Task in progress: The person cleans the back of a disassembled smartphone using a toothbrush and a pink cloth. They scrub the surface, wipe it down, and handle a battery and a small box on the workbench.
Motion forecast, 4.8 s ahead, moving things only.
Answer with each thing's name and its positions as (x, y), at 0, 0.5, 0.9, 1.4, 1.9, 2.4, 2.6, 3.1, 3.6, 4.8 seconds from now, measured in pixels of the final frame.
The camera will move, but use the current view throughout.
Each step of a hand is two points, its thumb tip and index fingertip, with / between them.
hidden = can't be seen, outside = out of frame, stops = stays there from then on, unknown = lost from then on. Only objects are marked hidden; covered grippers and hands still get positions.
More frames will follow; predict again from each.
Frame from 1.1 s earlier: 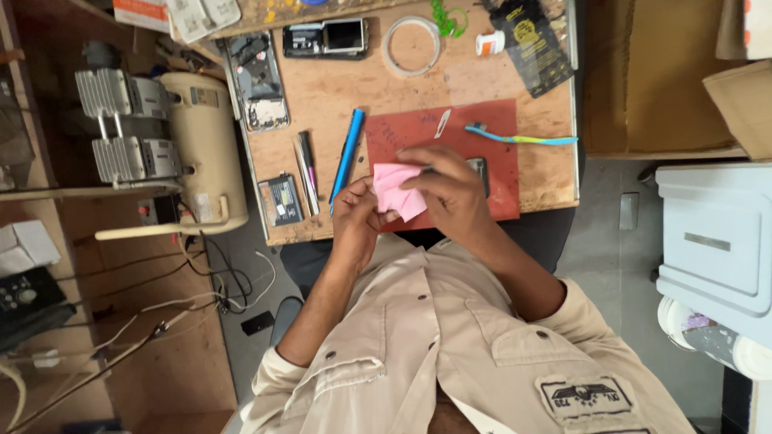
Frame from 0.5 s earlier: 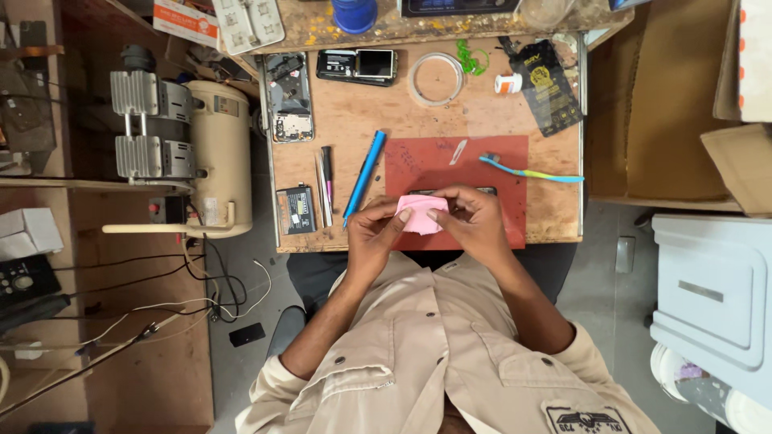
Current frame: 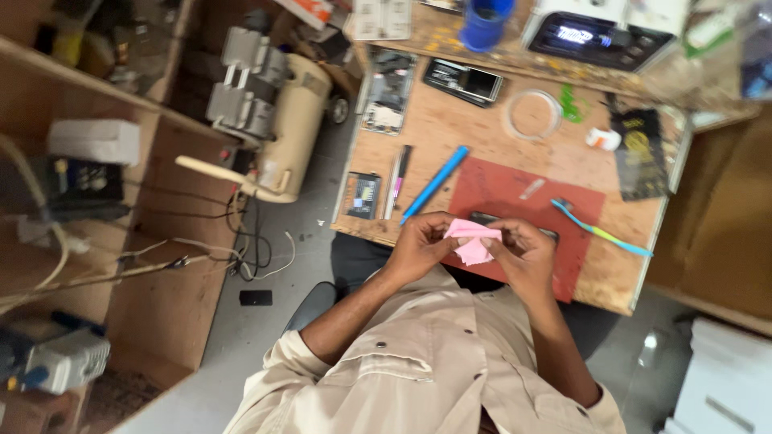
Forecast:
pink cloth: (472, 240) outside hidden hidden hidden hidden hidden hidden hidden hidden
blue pen-shaped tool: (435, 182) (435, 182) (435, 182) (435, 182) (435, 182) (445, 166) (422, 152) (438, 182) (440, 191) (463, 178)
black and yellow screen panel: (641, 152) (641, 152) (641, 152) (641, 152) (641, 152) (641, 152) (641, 152) (641, 152) (650, 152) (632, 200)
clear plastic sleeve: (642, 157) (642, 157) (642, 157) (642, 157) (642, 157) (642, 157) (642, 157) (642, 157) (649, 159) (630, 188)
left hand: (460, 237)/(466, 227) outside (7, 101)/outside (389, 230)/(374, 199) (484, 245)/(496, 224) (426, 177)/(410, 155) (421, 147)/(399, 126) (438, 157)/(427, 146) (442, 172)/(432, 152) (575, 189)/(570, 188)
right hand: (487, 238)/(489, 226) (498, 250)/(494, 240) (515, 257)/(511, 245) (534, 249)/(513, 216) (667, 282)/(588, 233) (614, 285)/(561, 269) (564, 265)/(540, 255) (462, 199)/(464, 198) (662, 144)/(673, 133) (643, 207)/(667, 203)

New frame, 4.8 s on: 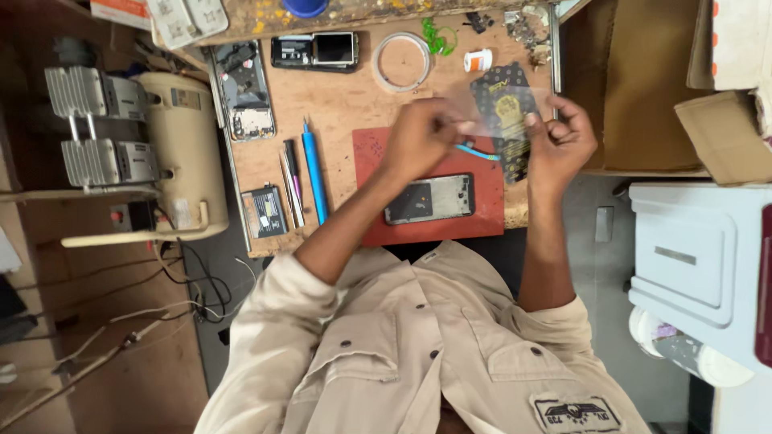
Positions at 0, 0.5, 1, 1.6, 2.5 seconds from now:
black and yellow screen panel: (509, 118) (493, 138) (530, 138) (489, 159) (430, 97)
thin white tape ring: (402, 61) (402, 61) (402, 61) (385, 82) (322, 75)
right hand: (531, 116)/(550, 105) (511, 147)/(517, 135) (543, 153)/(566, 128) (512, 164)/(519, 145) (437, 111)/(445, 103)

